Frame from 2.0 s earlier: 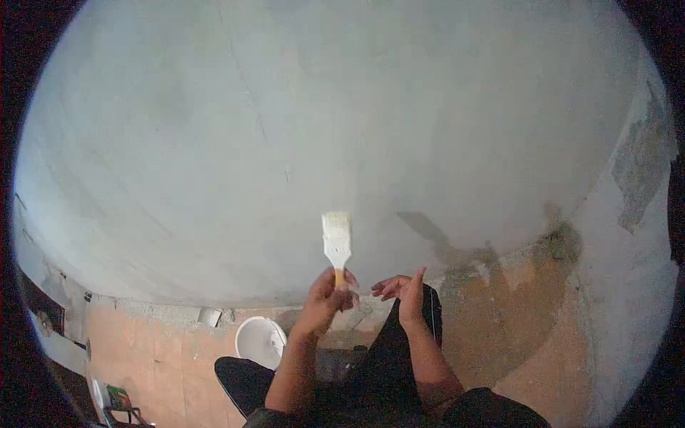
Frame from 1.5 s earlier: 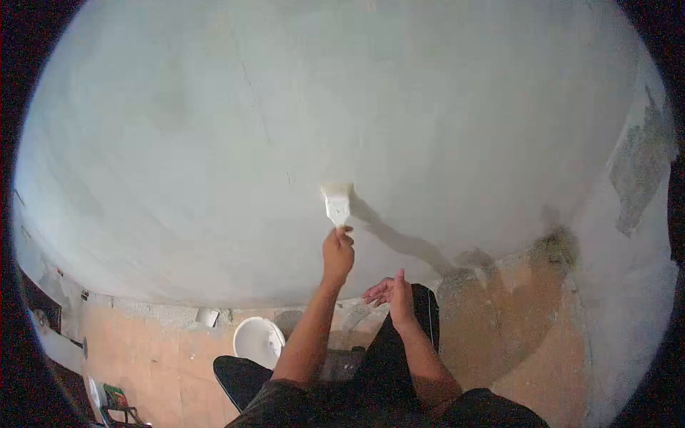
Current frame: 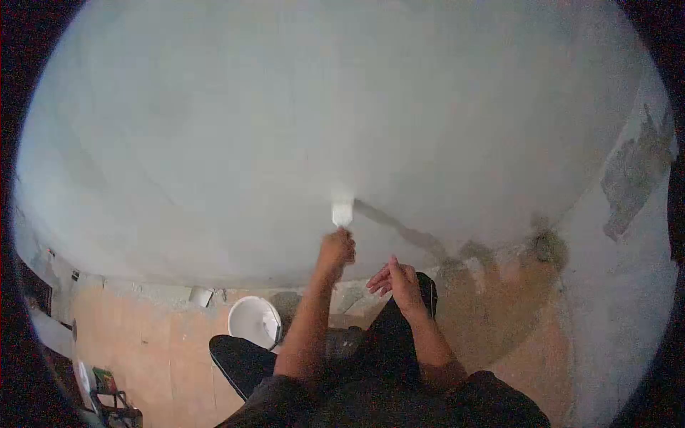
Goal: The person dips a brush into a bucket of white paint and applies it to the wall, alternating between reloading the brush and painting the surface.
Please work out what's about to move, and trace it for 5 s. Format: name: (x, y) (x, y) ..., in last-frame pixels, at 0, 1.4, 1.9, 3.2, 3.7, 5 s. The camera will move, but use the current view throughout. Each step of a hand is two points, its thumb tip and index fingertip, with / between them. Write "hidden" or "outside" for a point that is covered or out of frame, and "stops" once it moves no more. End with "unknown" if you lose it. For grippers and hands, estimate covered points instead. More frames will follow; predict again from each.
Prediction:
paintbrush with yellow-orange handle: (342, 221) (313, 166) (347, 268) (336, 221) (309, 171) (302, 276)
left hand: (345, 226)/(354, 238) (311, 178)/(321, 190) (344, 284)/(339, 282) (339, 224)/(345, 237) (309, 182)/(321, 197) (236, 295)/(236, 298)
right hand: (394, 257)/(377, 281) (366, 260)/(358, 282) (367, 270)/(361, 289) (378, 277)/(373, 293) (372, 281)/(366, 296) (314, 294)/(314, 299)

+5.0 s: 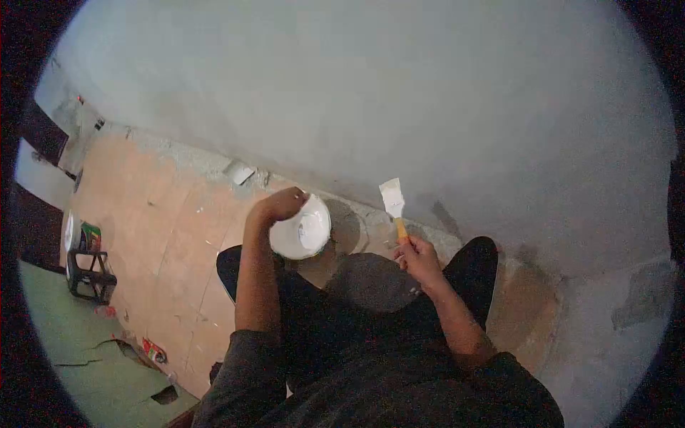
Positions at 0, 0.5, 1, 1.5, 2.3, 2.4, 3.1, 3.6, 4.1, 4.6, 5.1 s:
paintbrush with yellow-orange handle: (397, 214) (346, 216) (317, 219) (322, 206) (323, 209) (324, 210) (324, 220) (320, 227) (311, 230) (317, 217) (376, 203)
left hand: (308, 198)/(301, 200) (285, 209)/(280, 207) (282, 192)/(277, 193) (280, 191)/(274, 191) (289, 194)/(288, 190) (289, 193)/(288, 188) (286, 187)/(281, 190) (286, 187)/(282, 184) (284, 186)/(280, 184) (281, 178)/(279, 174) (290, 190)/(290, 187)
right hand: (402, 240)/(395, 243) (359, 226)/(365, 227) (319, 221)/(328, 222) (323, 210)/(330, 216) (329, 212)/(334, 213) (330, 212)/(336, 213) (324, 234)/(326, 234) (323, 234)/(326, 233) (315, 235)/(323, 235) (335, 220)/(336, 225) (393, 226)/(387, 223)

